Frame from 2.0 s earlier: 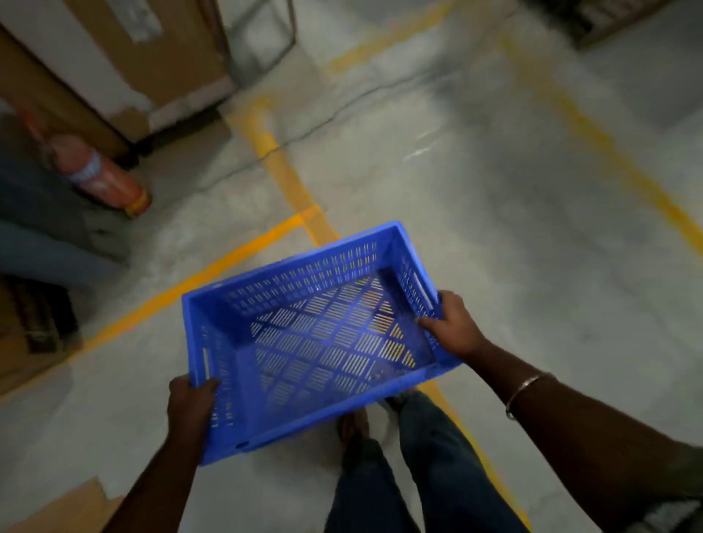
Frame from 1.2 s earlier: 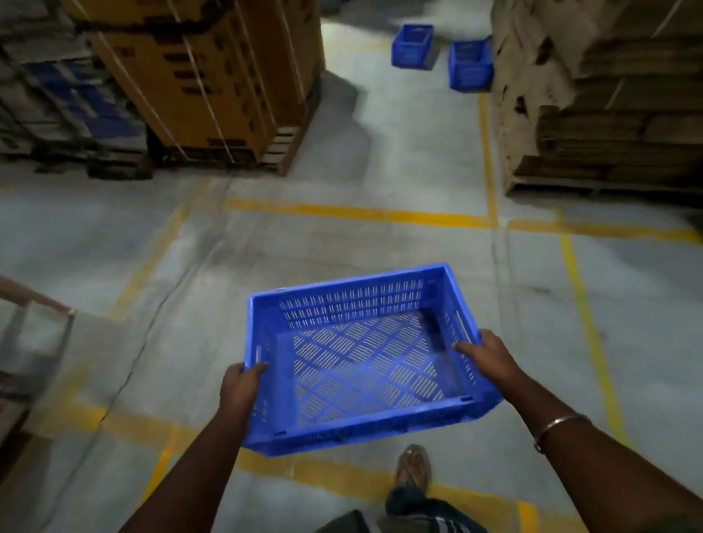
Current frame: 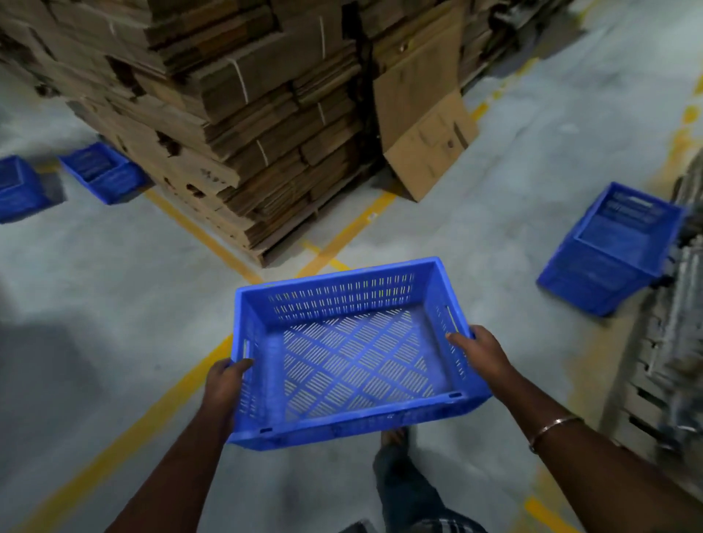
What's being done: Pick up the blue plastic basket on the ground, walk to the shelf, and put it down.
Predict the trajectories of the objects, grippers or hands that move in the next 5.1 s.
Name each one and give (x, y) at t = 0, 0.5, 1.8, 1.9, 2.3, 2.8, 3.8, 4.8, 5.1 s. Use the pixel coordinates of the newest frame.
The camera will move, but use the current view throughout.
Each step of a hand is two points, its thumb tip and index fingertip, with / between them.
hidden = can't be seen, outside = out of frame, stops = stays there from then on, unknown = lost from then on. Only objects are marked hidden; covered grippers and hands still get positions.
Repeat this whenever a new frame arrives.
blue plastic basket: (354, 354) (422, 225) (562, 106) (571, 102) (602, 85) (663, 88) outside (679, 177) (678, 178)
left hand: (253, 361)/(249, 368) (341, 224)/(342, 227) (514, 81)/(505, 91) (523, 78)/(515, 88) (569, 57)/(561, 68) (647, 58)/(636, 68) outside/(701, 118) (671, 160)/(681, 159) (678, 161)/(681, 162)
right hand: (447, 335)/(451, 338) (501, 237)/(505, 242) (624, 134)/(624, 140) (632, 129)/(632, 135) (647, 122)/(645, 126) (680, 136)/(680, 137) (665, 171)/(661, 174) (632, 215)/(640, 215) (633, 217)/(637, 218)

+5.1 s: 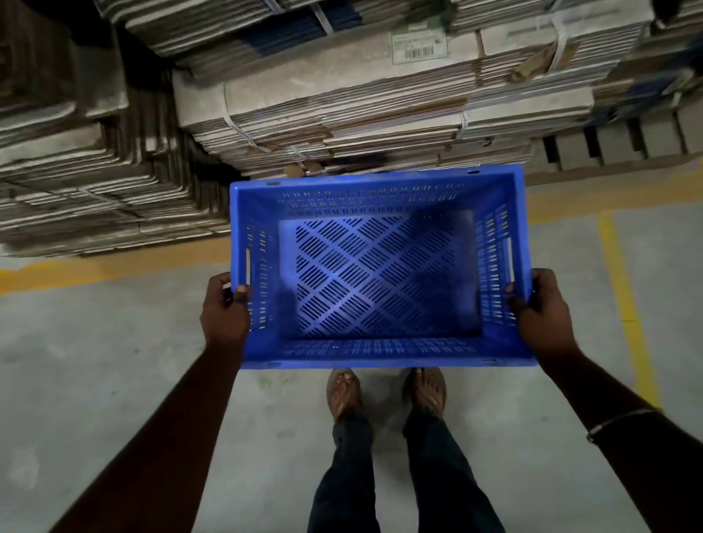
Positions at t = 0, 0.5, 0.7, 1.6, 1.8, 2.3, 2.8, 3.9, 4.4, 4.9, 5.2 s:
blue plastic basket: (381, 269) (377, 275) (377, 273) (376, 275) (374, 272) (375, 274) (377, 273) (372, 302) stops
left hand: (243, 286)/(240, 279) (246, 301)/(242, 294) (245, 292)/(240, 283) (256, 333)/(225, 294) (250, 326)/(224, 282) (250, 326)/(229, 280) (253, 328)/(230, 284) (495, 444)/(499, 358) outside/(687, 424) outside unknown
right hand: (511, 293)/(523, 285) (509, 282)/(519, 277) (506, 291)/(518, 286) (511, 341)/(537, 291) (513, 333)/(536, 274) (512, 339)/(533, 283) (512, 335)/(535, 278) (683, 461)/(685, 414) outside outside unknown

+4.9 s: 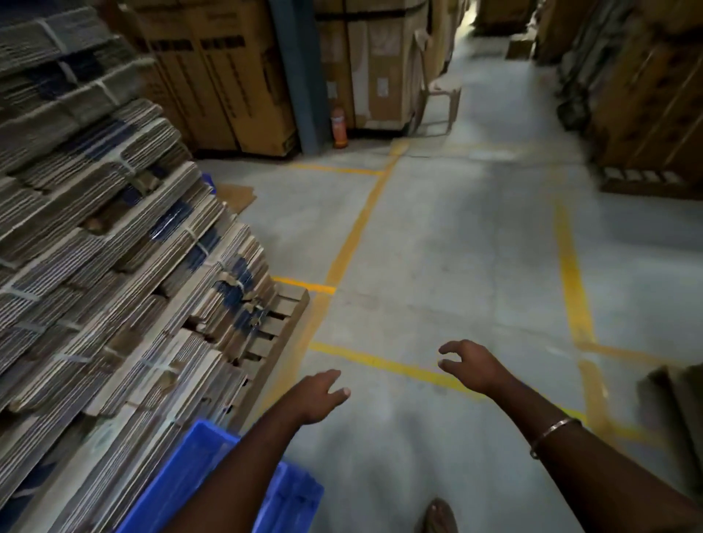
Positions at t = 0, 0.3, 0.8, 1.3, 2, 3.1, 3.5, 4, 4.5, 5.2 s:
left hand: (347, 388)/(337, 368) (424, 329)/(404, 314) (490, 268)/(481, 260) (548, 213)/(541, 211) (674, 168)/(660, 170) outside outside outside outside outside
right hand: (441, 367)/(440, 358) (505, 336)/(505, 325) (565, 299)/(571, 291) (633, 241)/(646, 238) outside outside outside outside outside outside

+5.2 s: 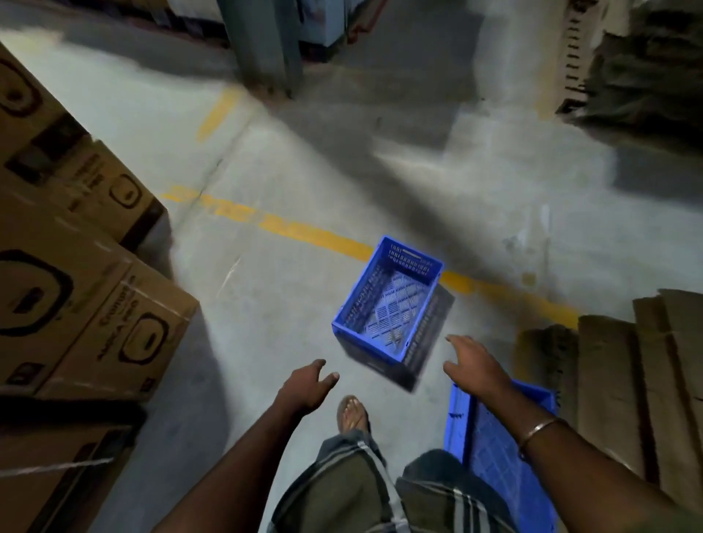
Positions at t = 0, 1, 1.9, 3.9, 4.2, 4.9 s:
blue plastic basket: (503, 456) (503, 456) (503, 456) outside outside outside
left hand: (337, 375)/(322, 364) (409, 366)/(400, 358) (453, 512)/(442, 500) unknown
right hand: (448, 367)/(450, 342) (497, 378)/(498, 365) outside outside outside unknown

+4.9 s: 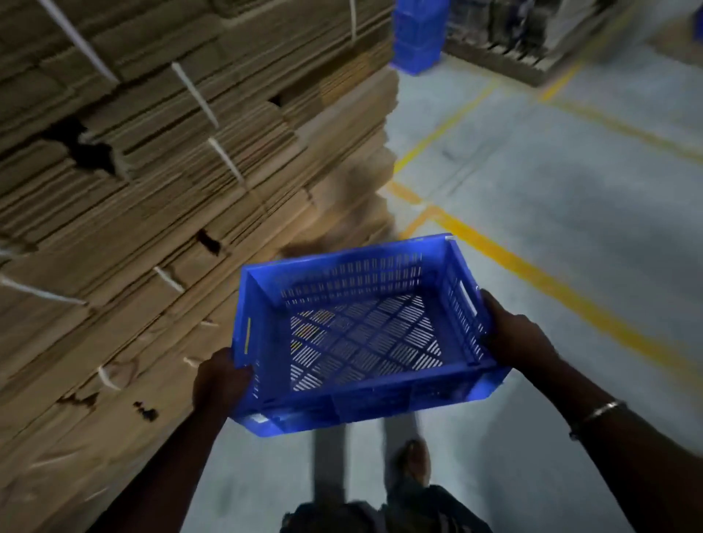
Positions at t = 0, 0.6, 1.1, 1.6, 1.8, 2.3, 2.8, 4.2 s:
blue plastic basket: (365, 335) (473, 219) (511, 147) (518, 65) (504, 52) (485, 9) outside outside
left hand: (253, 371)/(237, 368) (390, 206)/(378, 200) (437, 128)/(431, 126) (457, 59)/(448, 62) (449, 48)/(441, 51) (439, 4)/(432, 8) outside outside
right hand: (484, 337)/(484, 290) (586, 236)/(602, 225) (608, 158)/(622, 153) (607, 52)/(612, 48) (582, 35)/(587, 31) outside outside outside

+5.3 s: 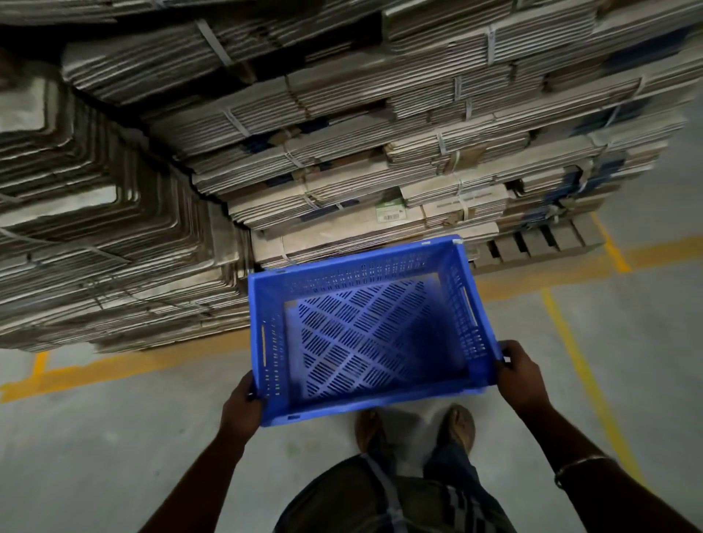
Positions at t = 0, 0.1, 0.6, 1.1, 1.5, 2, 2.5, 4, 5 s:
blue plastic basket: (368, 332) (370, 333) (374, 336) (372, 339) (369, 341) (368, 343) (373, 353) hidden hidden
left hand: (256, 408)/(258, 375) (264, 408)/(264, 375) (276, 393)/(266, 364) (264, 405)/(258, 362) (261, 404)/(253, 361) (271, 403)/(257, 368) (377, 376)/(375, 366) outside outside
right hand: (500, 369)/(495, 357) (501, 368)/(498, 359) (501, 382)/(491, 362) (502, 381)/(495, 352) (503, 385)/(498, 353) (502, 395)/(499, 362) (553, 404)/(552, 384) outside outside

